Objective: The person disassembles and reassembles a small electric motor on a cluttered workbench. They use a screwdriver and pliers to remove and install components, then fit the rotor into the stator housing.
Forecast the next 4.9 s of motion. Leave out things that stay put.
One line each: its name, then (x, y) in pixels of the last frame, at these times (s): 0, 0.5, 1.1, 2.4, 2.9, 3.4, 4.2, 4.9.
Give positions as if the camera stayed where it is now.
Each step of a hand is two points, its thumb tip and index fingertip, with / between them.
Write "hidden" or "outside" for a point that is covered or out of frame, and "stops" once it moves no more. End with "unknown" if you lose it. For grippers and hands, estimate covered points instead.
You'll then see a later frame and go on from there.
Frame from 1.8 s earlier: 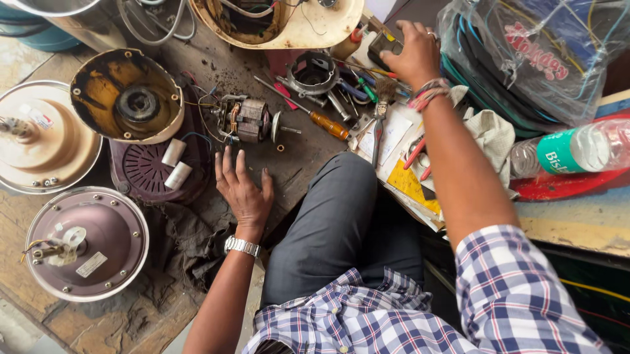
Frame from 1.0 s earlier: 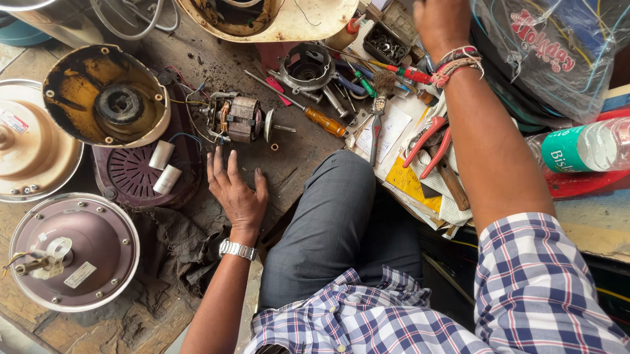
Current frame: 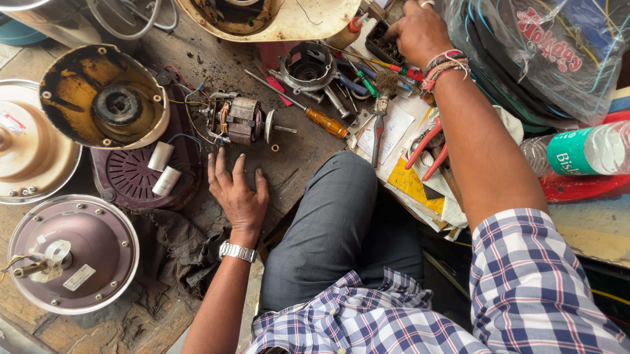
right hand: (399, 37)/(389, 36) (402, 49)/(395, 43) (406, 42)/(402, 37) (385, 45)/(386, 36) (397, 32)/(401, 32) (400, 32)/(400, 28) stops

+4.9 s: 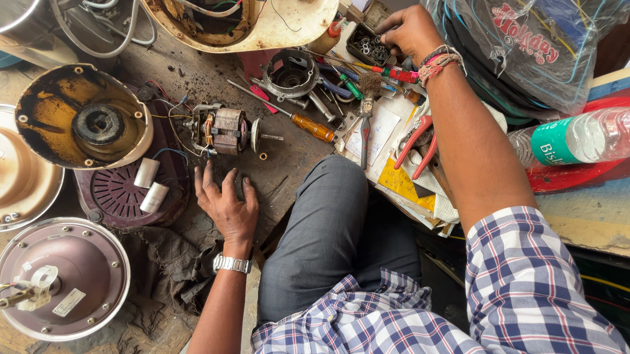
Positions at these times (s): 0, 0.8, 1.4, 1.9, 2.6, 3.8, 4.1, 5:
right hand: (382, 38)/(378, 31) (381, 39)/(379, 36) (375, 36)/(375, 37) (378, 31)/(381, 29) (384, 27)/(384, 30) (270, 139)/(271, 133) (263, 139)/(264, 129) (260, 140)/(264, 132)

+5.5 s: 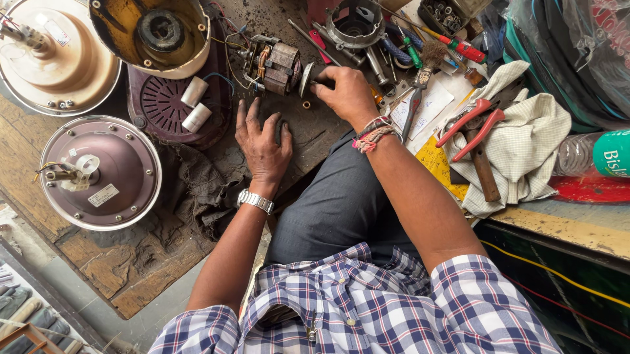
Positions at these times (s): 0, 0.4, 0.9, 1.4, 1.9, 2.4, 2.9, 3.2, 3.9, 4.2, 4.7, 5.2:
small electric motor with shaft: (282, 68) (282, 68) (282, 68) (282, 68) (282, 68) (282, 68) (282, 68) (282, 68) (283, 63) (271, 43) stops
round metal motor end bracket: (354, 22) (354, 22) (354, 22) (354, 22) (354, 22) (354, 22) (359, 29) (293, 140) (292, 130) (292, 130) (292, 130) (297, 120)
small brass bushing: (306, 104) (306, 104) (306, 104) (306, 104) (306, 104) (306, 104) (306, 104) (306, 104) (306, 104) (306, 104) (313, 88) (322, 68)
left hand: (284, 127)/(279, 117) (284, 128)/(279, 117) (284, 129)/(279, 117) (284, 129)/(279, 117) (284, 129)/(278, 117) (284, 127)/(277, 130) (280, 127)/(273, 108) (245, 125)/(241, 114) (289, 81)/(235, 26) (283, 64)/(229, 19) (290, 57)/(235, 20) (275, 111)/(269, 105)
right hand: (313, 87)/(317, 79) (314, 88)/(318, 79) (314, 86)/(317, 79) (315, 88)/(318, 77) (317, 82)/(322, 74) (363, 50)/(376, 28) (353, 64)/(358, 43) (321, 153)/(311, 144) (327, 94)/(334, 79) (321, 63)/(324, 55) (322, 98)/(310, 90) (321, 78)/(326, 65)

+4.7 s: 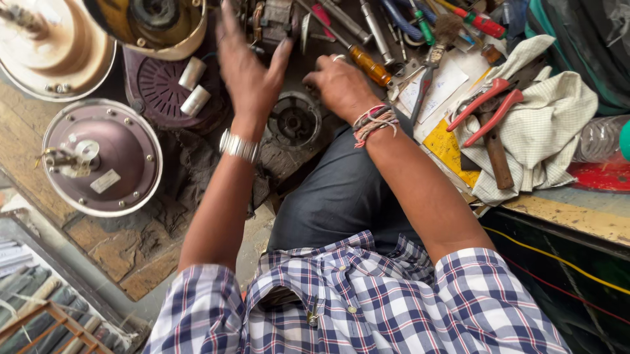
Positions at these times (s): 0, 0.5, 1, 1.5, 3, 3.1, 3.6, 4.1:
round metal motor end bracket: (293, 119) (294, 113) (291, 89) stops
small brass bushing: (311, 76) (320, 57) (298, 85) (295, 93) (295, 93) (295, 93) hidden hidden
left hand: (285, 46)/(224, 9) (272, 104)/(265, 98) (259, 84)/(260, 75) (266, 84)/(265, 78) (268, 86)/(266, 80) (268, 86)/(266, 80) (309, 111)/(294, 97) (310, 112)/(295, 109)
right hand: (321, 88)/(308, 80) (318, 67)/(323, 53) (303, 91)/(300, 79) (297, 78)/(297, 82) (303, 87)/(303, 83) (300, 89)/(304, 83) (298, 90)/(296, 83) (296, 93)/(297, 84)

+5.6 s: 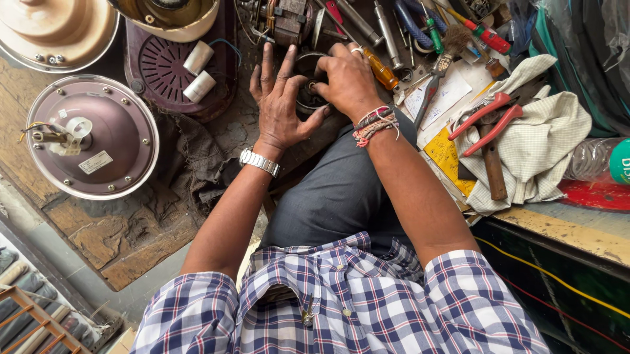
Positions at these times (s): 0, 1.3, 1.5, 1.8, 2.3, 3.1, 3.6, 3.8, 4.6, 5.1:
left hand: (327, 105)/(306, 84) (327, 105)/(311, 92) (328, 105)/(311, 93) (328, 105)/(311, 92) (329, 104)/(312, 94) (328, 105)/(305, 69) (329, 106)/(308, 72) (328, 106)/(310, 82) (325, 102)/(296, 57) (325, 111)/(289, 62)
right hand: (316, 90)/(321, 76) (326, 84)/(321, 84) (326, 81)/(321, 83) (327, 83)/(319, 84) (329, 84)/(319, 84) (312, 83)/(317, 72) (314, 84)/(320, 74) (323, 81)/(325, 73) (403, 64)/(412, 53) (398, 87)/(403, 67)

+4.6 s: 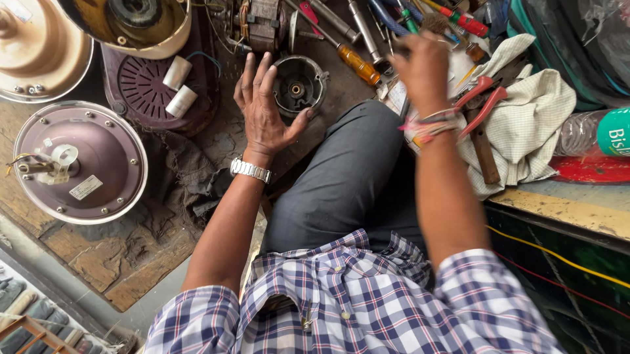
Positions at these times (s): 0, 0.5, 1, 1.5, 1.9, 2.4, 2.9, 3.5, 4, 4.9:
left hand: (309, 107)/(274, 66) (310, 116)/(268, 72) (316, 118)/(276, 71) (318, 114)/(290, 82) (316, 111)/(300, 96) (315, 110)/(297, 93) stops
right hand: (383, 61)/(390, 49) (382, 83)/(384, 64) (361, 80)/(365, 56) (312, 91)/(310, 76) (313, 84)/(307, 77) (312, 93)/(309, 83) (312, 86)/(307, 92) stops

